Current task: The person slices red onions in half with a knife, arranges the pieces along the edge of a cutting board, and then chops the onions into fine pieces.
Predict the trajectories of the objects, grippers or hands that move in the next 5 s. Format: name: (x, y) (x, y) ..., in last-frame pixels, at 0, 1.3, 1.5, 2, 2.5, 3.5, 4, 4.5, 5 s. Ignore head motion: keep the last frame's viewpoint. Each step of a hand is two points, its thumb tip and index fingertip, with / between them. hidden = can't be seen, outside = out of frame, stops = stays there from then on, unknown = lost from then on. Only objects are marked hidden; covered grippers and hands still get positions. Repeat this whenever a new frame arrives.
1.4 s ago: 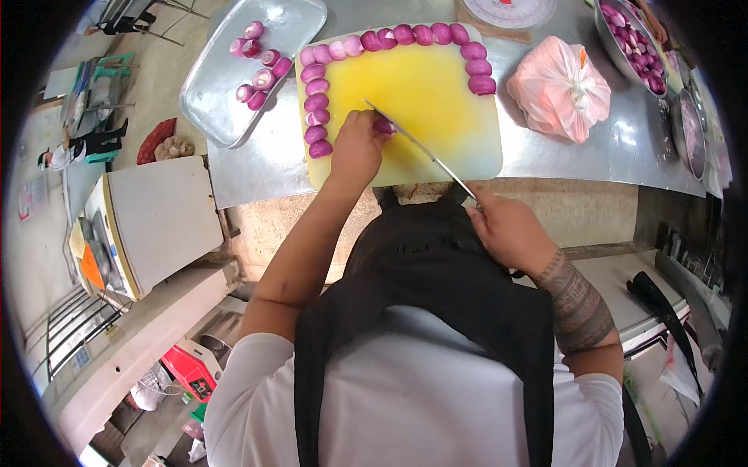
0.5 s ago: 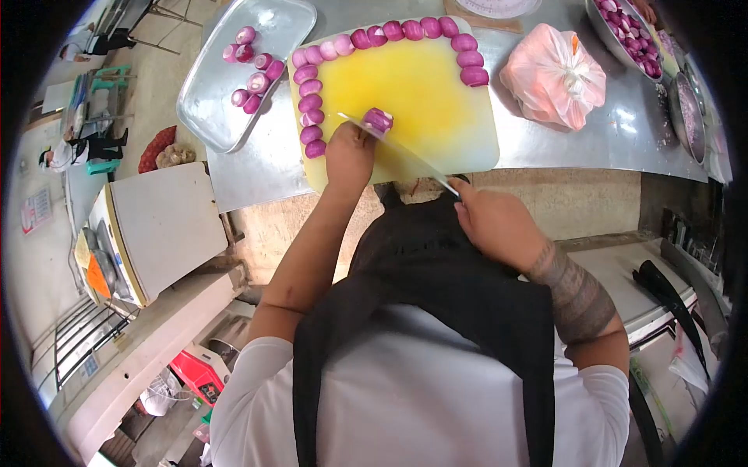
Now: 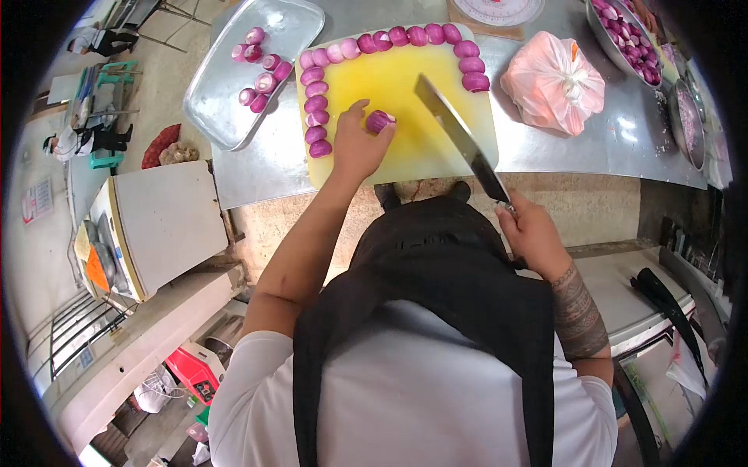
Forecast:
steel cleaver: (463, 138) (474, 137) (478, 137) (546, 138) (507, 117) (339, 122) (259, 202) (398, 82) (427, 108)
red onion half: (379, 121) (389, 123) (389, 118) (486, 104) (479, 99) stops
left hand: (389, 129)/(370, 107) (383, 137)/(392, 115) (387, 129)/(391, 109) (488, 119)/(485, 91) (393, 109)/(408, 95) (335, 176)/(320, 143) (227, 215)/(210, 208) (358, 163)/(366, 144) (301, 306)/(308, 288)
right hand: (500, 212)/(502, 201) (492, 205)/(496, 196) (492, 209)/(497, 198) (532, 202)/(531, 190) (506, 188)/(507, 177) (385, 173)/(375, 162) (319, 211)/(309, 206) (440, 152)/(433, 130) (470, 173)/(463, 144)

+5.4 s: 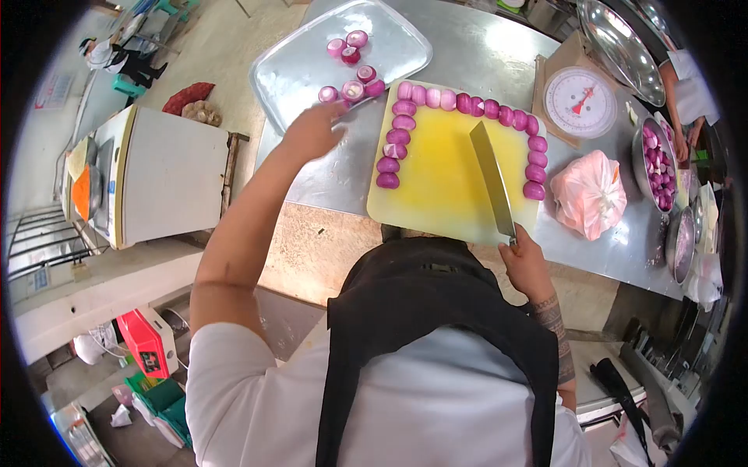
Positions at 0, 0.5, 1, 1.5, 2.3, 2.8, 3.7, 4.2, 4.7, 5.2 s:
steel cleaver: (494, 181) (495, 198) (489, 200) (464, 179) (472, 208) (465, 204) (461, 211) (565, 247) (559, 236) (560, 222)
peeled red onion: (353, 91) (373, 86) (455, 169) (452, 170) (455, 172) (457, 172) (453, 170) (450, 184) (535, 209) (531, 207)
left hand: (346, 136)/(348, 106) (383, 100)/(371, 73) (454, 187)/(451, 161) (451, 182)/(449, 160) (453, 179)/(452, 167) (452, 180)/(449, 170) (441, 179)/(440, 172) (449, 195)/(456, 178) (535, 225)/(542, 204) (474, 183)/(472, 161)
right hand: (505, 245)/(510, 225) (492, 256)/(504, 247) (501, 270)/(510, 261) (478, 239)/(484, 230) (483, 280)/(487, 268) (480, 276)/(483, 265) (475, 279)/(479, 270) (537, 305)/(544, 295) (540, 287)/(549, 279) (541, 280)/(551, 269)

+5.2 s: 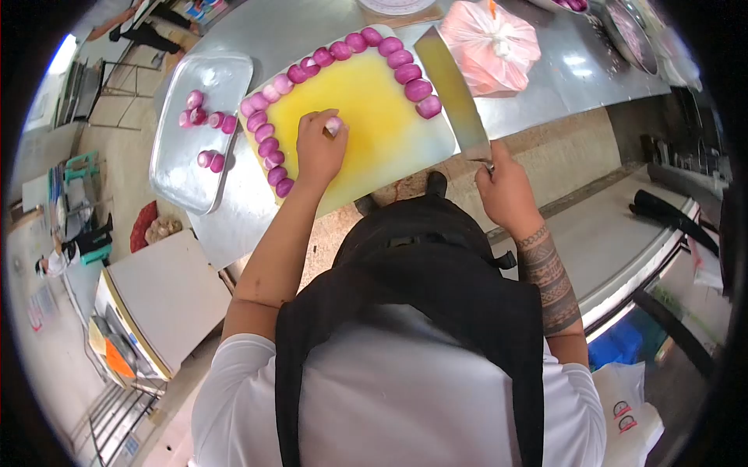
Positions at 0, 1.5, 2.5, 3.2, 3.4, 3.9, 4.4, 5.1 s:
steel cleaver: (456, 98) (345, 161) (430, 118) (508, 91) (474, 95) (451, 91) (371, 125) (366, 124)
red onion half: (333, 125) (326, 137) (331, 137) (443, 124) (436, 124) stops
peeled red onion: (186, 119) (186, 119) (186, 119) (186, 119) (186, 119) (186, 119) (186, 118) (331, 142)
left hand: (350, 131)/(334, 115) (327, 147)/(317, 139) (321, 148)/(324, 123) (445, 138)/(438, 116) (438, 136)/(421, 105) (257, 145)/(241, 134) (186, 121)/(177, 111) (328, 160)/(324, 131)
right hand: (480, 170)/(486, 151) (414, 203)/(410, 194) (467, 197)/(468, 178) (518, 167)/(520, 145) (494, 168)/(498, 148) (480, 162)/(481, 141) (407, 184)/(411, 158) (415, 184)/(415, 161)

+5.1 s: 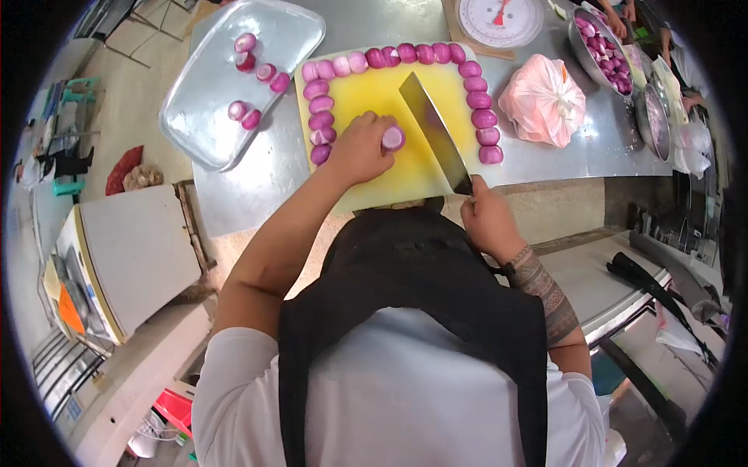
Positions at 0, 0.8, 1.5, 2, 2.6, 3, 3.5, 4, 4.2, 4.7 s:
steel cleaver: (437, 134) (410, 139) (433, 164) (422, 166) (418, 168) (454, 176) (532, 150) (471, 156) (445, 152) (429, 146)
peeled red onion: (393, 138) (393, 134) (400, 135) (400, 132) (396, 134) (398, 134) (453, 75) stops
red onion half: hidden hidden (417, 130) (417, 130) (417, 130) (417, 130) (417, 130) (394, 125) stops
left hand: (386, 155)/(390, 125) (399, 147)/(387, 127) (399, 143)/(395, 132) (397, 143)/(390, 137) (392, 145)/(383, 139) (400, 145)/(390, 130) (456, 80)/(452, 64) (405, 136)/(396, 118) (394, 131)/(389, 115) (394, 128)/(391, 117)
right hand: (467, 204)/(472, 183) (452, 197)/(454, 180) (474, 226)/(473, 213) (470, 228)/(468, 218) (470, 230)/(467, 217) (493, 249)/(494, 230) (532, 223)/(531, 205) (492, 221)/(496, 209) (480, 216)/(482, 199) (479, 207)/(475, 193)

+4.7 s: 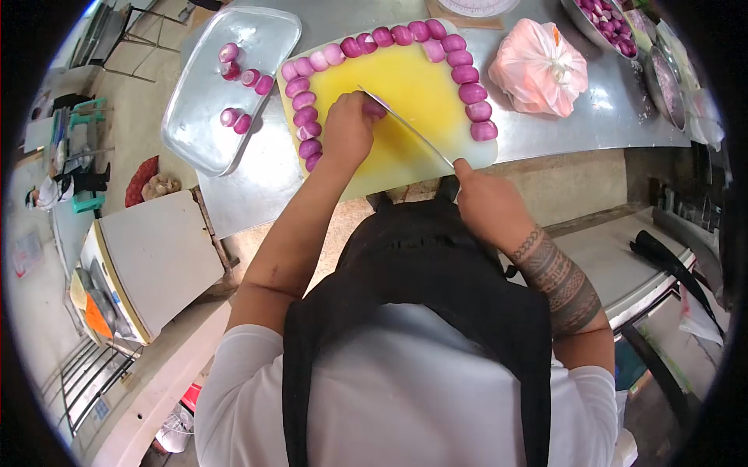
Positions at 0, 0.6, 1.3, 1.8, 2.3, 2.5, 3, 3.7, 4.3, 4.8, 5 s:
steel cleaver: (409, 128) (401, 138) (475, 137) (466, 144) (441, 127) (440, 123) (398, 129) (381, 133) (404, 140) (394, 137) (393, 140)
red onion half: (373, 107) (373, 104) (390, 84) (419, 51) stops
peeled red onion: (228, 53) (228, 53) (228, 53) (228, 53) (231, 51) (249, 40) (361, 117) (362, 118) (373, 116) stops
left hand: (375, 114)/(371, 103) (367, 114)/(359, 113) (398, 94)/(385, 74) (424, 59)/(411, 35) (241, 54)/(229, 44) (259, 45)/(250, 28) (366, 134)/(354, 110) (367, 133)/(357, 111) (374, 124)/(368, 109) (374, 124)/(366, 114) (374, 125)/(365, 115)
right hand: (468, 187)/(464, 173) (460, 190)/(457, 179) (499, 213)/(501, 194) (491, 218)/(495, 199) (474, 196)/(478, 175) (475, 192)/(478, 170) (448, 198)/(448, 176) (423, 196)/(427, 182) (447, 212)/(448, 196) (439, 213)/(440, 193) (442, 207)/(441, 189)

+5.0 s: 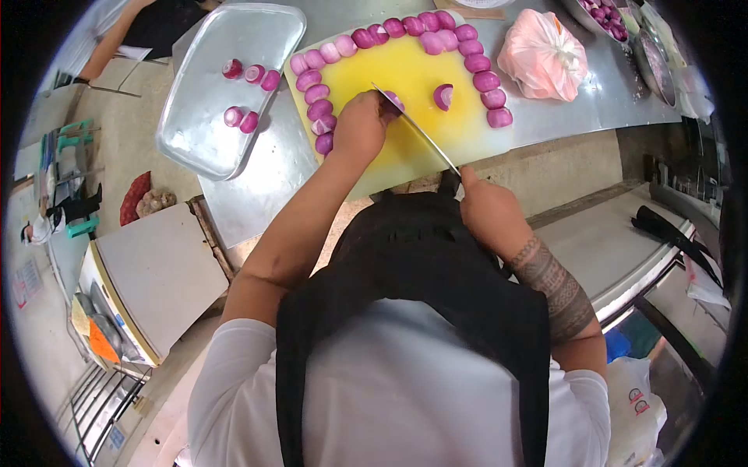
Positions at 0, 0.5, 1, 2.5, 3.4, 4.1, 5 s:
steel cleaver: (417, 128) (417, 135) (513, 120) (428, 120) (410, 123) (480, 128) (456, 114)
peeled red onion: (392, 103) (391, 104) (402, 76) (412, 44) stops
red onion half: (443, 97) (443, 97) (443, 97) (384, 103) (381, 103) (392, 64) (395, 49)
left hand: (395, 115)/(384, 106) (387, 118)/(380, 110) (409, 90)/(395, 69) (383, 113)/(374, 99) (378, 115)/(371, 112) (397, 71)/(384, 57) (250, 51)/(230, 47)
right hand: (472, 193)/(469, 175) (470, 198)/(469, 184) (528, 197)/(533, 184) (489, 180)/(488, 167) (479, 181)/(476, 169) (512, 193)/(517, 181) (487, 181)/(492, 160)

